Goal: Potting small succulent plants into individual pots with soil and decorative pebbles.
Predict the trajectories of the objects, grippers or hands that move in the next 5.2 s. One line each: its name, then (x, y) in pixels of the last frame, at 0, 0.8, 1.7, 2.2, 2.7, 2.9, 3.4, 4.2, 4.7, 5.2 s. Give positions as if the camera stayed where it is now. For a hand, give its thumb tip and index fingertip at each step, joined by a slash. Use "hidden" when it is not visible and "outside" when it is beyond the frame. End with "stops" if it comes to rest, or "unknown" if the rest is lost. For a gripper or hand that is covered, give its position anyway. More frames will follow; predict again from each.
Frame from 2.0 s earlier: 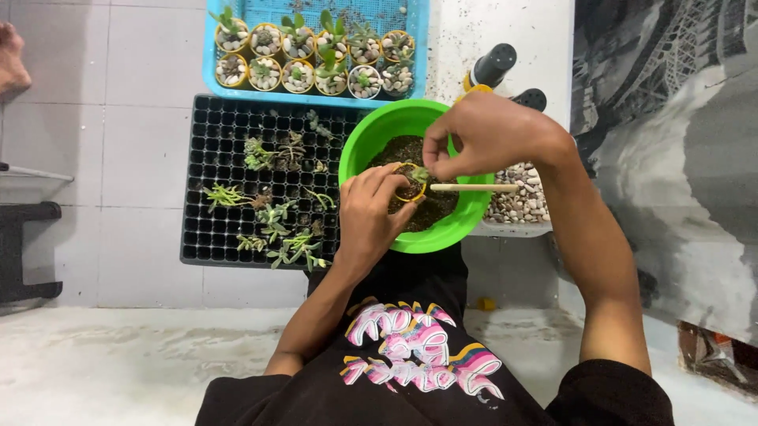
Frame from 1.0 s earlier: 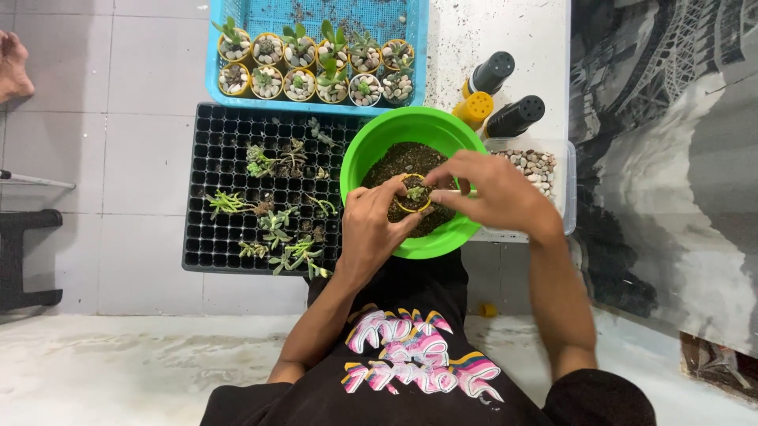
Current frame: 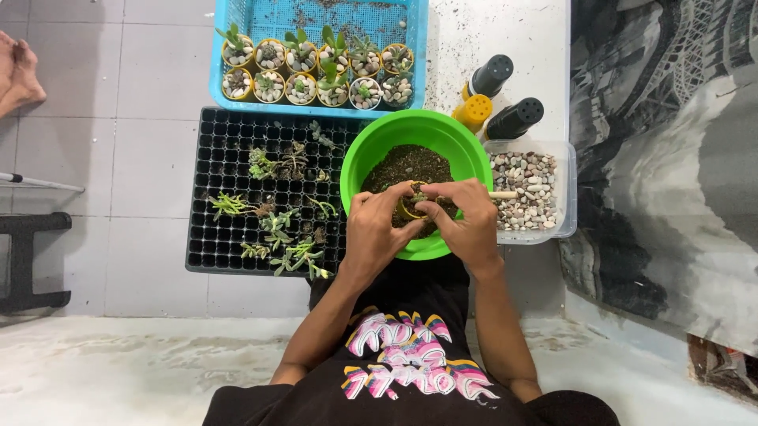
left hand: (424, 218)/(411, 194) (420, 212)/(406, 174) (425, 213)/(413, 184) (425, 211)/(406, 176) (423, 211)/(405, 176) (422, 211)/(407, 185) (421, 213)/(411, 188) (424, 216)/(408, 202) stops
right hand: (414, 204)/(422, 190) (411, 206)/(415, 184) (417, 196)/(419, 184) (443, 189)/(425, 176) (445, 191)/(421, 176) (437, 191)/(417, 179) (433, 194)/(424, 165) (434, 186)/(415, 173) (431, 186)/(416, 170) (429, 186)/(418, 183)

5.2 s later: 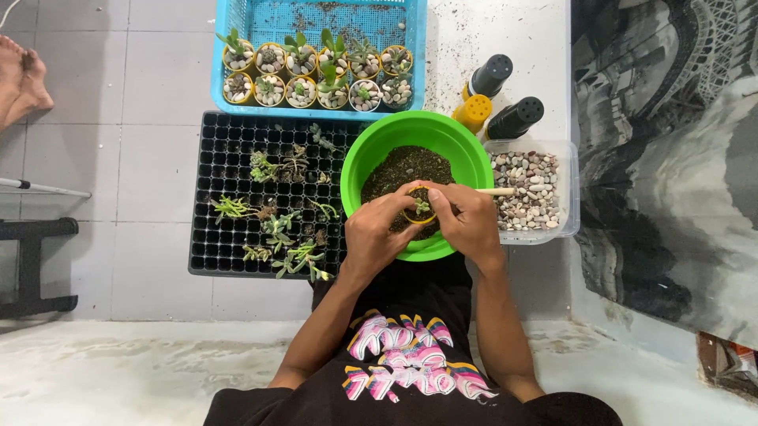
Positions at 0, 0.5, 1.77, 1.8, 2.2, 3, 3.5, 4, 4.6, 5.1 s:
right hand: (430, 188)/(419, 185) (430, 185)/(420, 184) (433, 188)/(420, 176) (430, 190)/(420, 176) (438, 185)/(420, 173) (430, 190)/(421, 185) (430, 185)/(426, 199) (428, 188)/(422, 188) (435, 186)/(426, 193) (436, 188)/(422, 183)

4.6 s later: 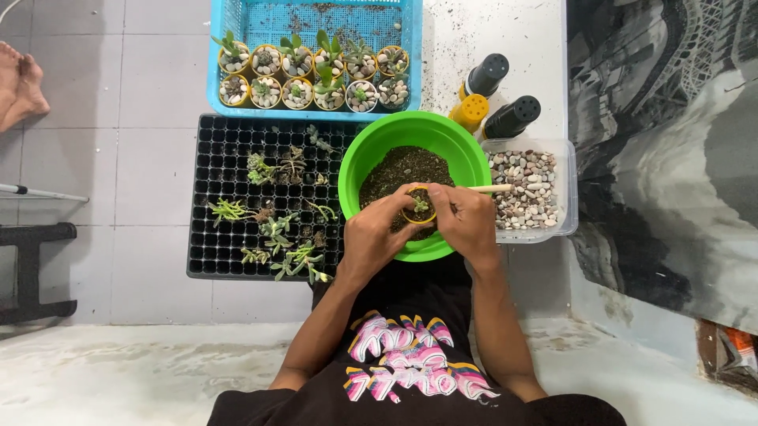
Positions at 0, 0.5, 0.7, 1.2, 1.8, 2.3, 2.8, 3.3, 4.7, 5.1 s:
small yellow pot with succulent: (418, 205) (417, 202) (416, 199) (407, 201) (404, 203) (412, 198) (412, 200) (411, 200) (398, 204) (396, 201)
mini shovel with wooden handle: (473, 189) (473, 189) (473, 189) (473, 189) (473, 189) (473, 189) (473, 189) (473, 189) (473, 189) (452, 192)
left hand: (426, 221)/(414, 206) (423, 218)/(410, 204) (426, 218)/(406, 200) (429, 214)/(398, 174) (426, 216)/(398, 183) (422, 216)/(411, 178) (422, 218)/(408, 185) (420, 216)/(408, 189) (413, 211)/(391, 173) (413, 210)/(386, 175)
right hand: (433, 185)/(424, 192) (433, 188)/(420, 183) (446, 182)/(420, 172) (438, 193)/(423, 172) (407, 221)/(411, 181) (420, 210)/(413, 171) (403, 219)/(408, 182) (406, 218)/(409, 182) (499, 186)/(516, 170) (484, 195)/(494, 183)

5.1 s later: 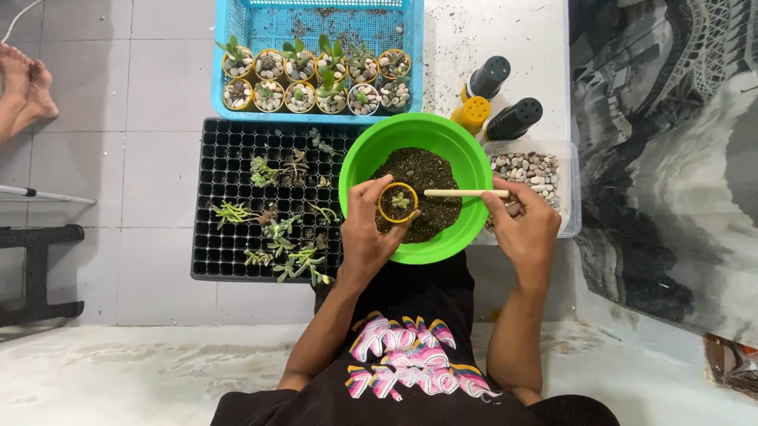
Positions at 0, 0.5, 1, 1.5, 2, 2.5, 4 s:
mini shovel with wooden handle: (452, 193) (445, 223) (493, 202) (489, 198) (487, 199) (496, 190) (462, 192)
left hand: (415, 211)/(387, 176) (418, 210)/(399, 187) (418, 213)/(397, 195) (417, 214)/(406, 195) (419, 214)/(403, 195) (410, 215)/(396, 187) (411, 210)/(409, 171)
right hand: (485, 196)/(496, 184) (475, 222)/(479, 217) (546, 209)/(548, 206) (548, 205)/(551, 201) (542, 209)/(546, 203) (548, 203)/(554, 199) (425, 184)/(404, 168)

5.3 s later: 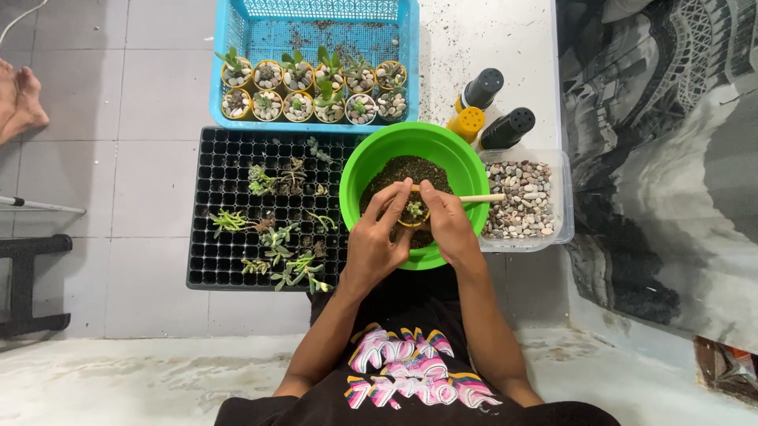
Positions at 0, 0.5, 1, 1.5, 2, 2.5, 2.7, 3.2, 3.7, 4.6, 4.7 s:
left hand: (414, 219)/(412, 180) (414, 219)/(407, 177) (427, 226)/(408, 179) (424, 219)/(404, 176) (432, 226)/(403, 179) (429, 218)/(402, 175) (428, 216)/(400, 175) (425, 219)/(398, 169) (425, 227)/(397, 173) (434, 222)/(422, 177) (437, 226)/(422, 181)
right hand: (428, 181)/(404, 180) (425, 185)/(401, 181) (426, 194)/(401, 180) (427, 190)/(404, 168) (436, 201)/(424, 173) (428, 197)/(433, 196) (423, 197)/(430, 198) (435, 203)/(430, 192) (438, 203)/(433, 192) (423, 207)/(420, 202) (423, 211)/(420, 205)

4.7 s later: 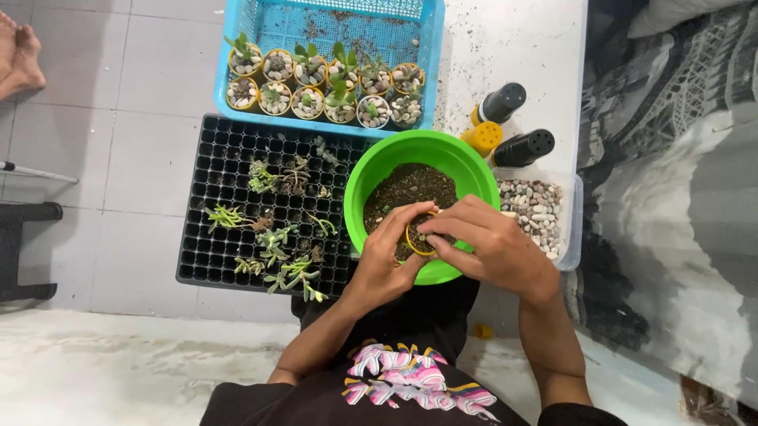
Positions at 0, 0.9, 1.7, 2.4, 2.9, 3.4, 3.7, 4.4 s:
small yellow pot with succulent: (425, 234) (421, 234) (406, 227) (422, 214) (410, 213) (401, 211) stops
left hand: (441, 249)/(430, 201) (446, 254)/(418, 229) (424, 248)/(418, 203) (438, 229)/(428, 188) (429, 227)/(418, 190) (427, 230)/(410, 190) (430, 225)/(410, 187) (430, 224)/(410, 185)
right hand: (429, 234)/(426, 228) (450, 242)/(446, 229) (506, 242)/(494, 261) (498, 249)/(508, 226) (513, 239)/(508, 228) (540, 215)/(532, 206) (512, 234)/(506, 221) (519, 227)/(517, 220)

